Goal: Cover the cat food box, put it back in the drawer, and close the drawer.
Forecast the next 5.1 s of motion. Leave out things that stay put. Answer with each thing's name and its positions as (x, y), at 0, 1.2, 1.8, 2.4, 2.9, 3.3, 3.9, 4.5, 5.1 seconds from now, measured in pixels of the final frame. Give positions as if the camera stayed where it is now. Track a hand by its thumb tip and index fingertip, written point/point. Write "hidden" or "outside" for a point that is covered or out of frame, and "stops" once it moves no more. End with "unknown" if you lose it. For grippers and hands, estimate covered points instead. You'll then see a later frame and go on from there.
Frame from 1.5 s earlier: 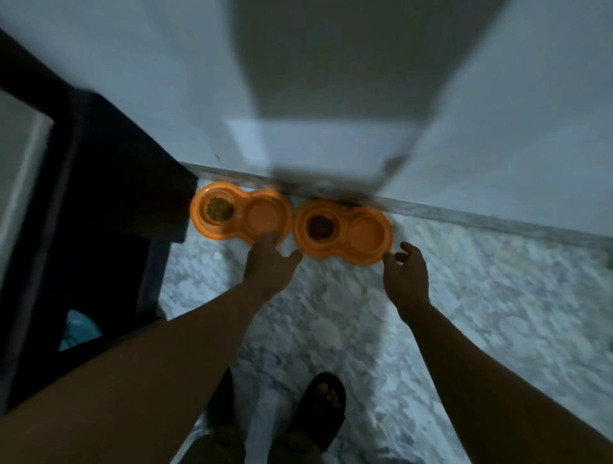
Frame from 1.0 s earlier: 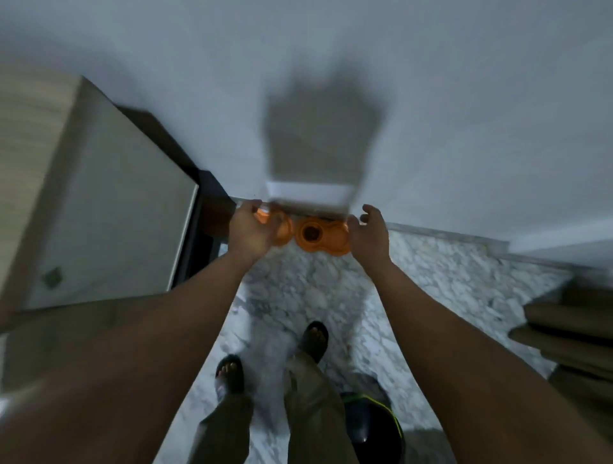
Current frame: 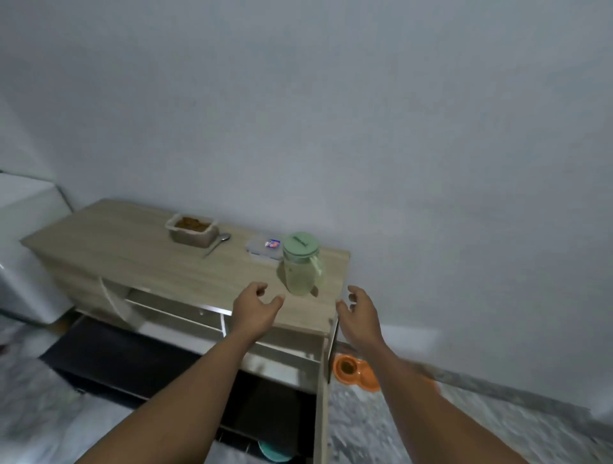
clear plastic cat food box: (192, 231) (192, 231) (190, 224) (192, 236) (189, 252) (188, 250) (201, 253) (201, 253) (193, 252)
metal spoon: (218, 243) (218, 243) (223, 243) (228, 235) (204, 258) (208, 263) (208, 263) (208, 263) hidden
clear plastic lid with blue label: (265, 248) (265, 248) (265, 248) (265, 248) (265, 248) (265, 248) (269, 243) (248, 234) (199, 244)
left hand: (284, 296)/(267, 289) (157, 234)/(148, 238) (166, 218)/(166, 219) (164, 229)/(167, 237) (161, 246)/(163, 251) (165, 230)/(164, 242) (173, 241)/(170, 250) (174, 238)/(178, 244) (166, 234)/(171, 231)
right hand: (339, 300)/(348, 287) (203, 254)/(211, 254) (204, 244)/(208, 247) (213, 239)/(209, 241) (193, 247)/(197, 249) (209, 231)/(213, 237) (265, 247)/(271, 256) (244, 238)/(248, 245) (198, 244)/(197, 253)

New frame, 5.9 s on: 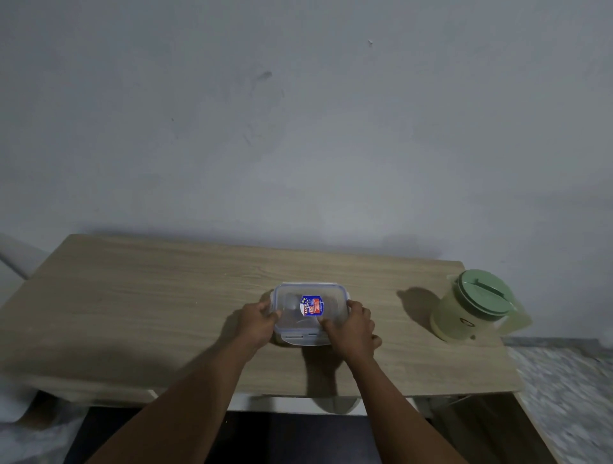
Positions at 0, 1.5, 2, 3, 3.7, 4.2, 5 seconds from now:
clear plastic cat food box: (309, 319) (309, 313) (309, 314) (447, 459) (422, 418) hidden hidden
clear plastic lid with blue label: (310, 310) (308, 310) (309, 309) (440, 449) (419, 412) hidden hidden
left hand: (279, 309)/(267, 295) (303, 339)/(298, 276) (314, 341)/(275, 287) outside/(411, 443) (422, 427)/(396, 406) unknown
right hand: (321, 316)/(347, 303) (310, 341)/(316, 282) (337, 294)/(344, 302) (481, 444)/(473, 445) (451, 407)/(445, 406) unknown

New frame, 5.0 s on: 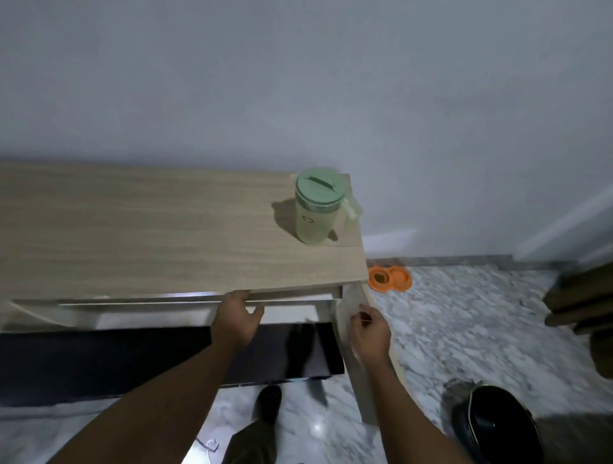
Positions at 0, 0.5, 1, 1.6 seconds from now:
wooden cabinet door: (362, 362) (365, 362) (306, 343) (329, 297)
left hand: (262, 307)/(249, 299) (234, 286)/(220, 270) (225, 268)/(210, 242) (226, 268)/(212, 236)
right hand: (358, 318)/(359, 312) (375, 358)/(382, 371) (324, 301)/(316, 331) (293, 263)/(321, 293)

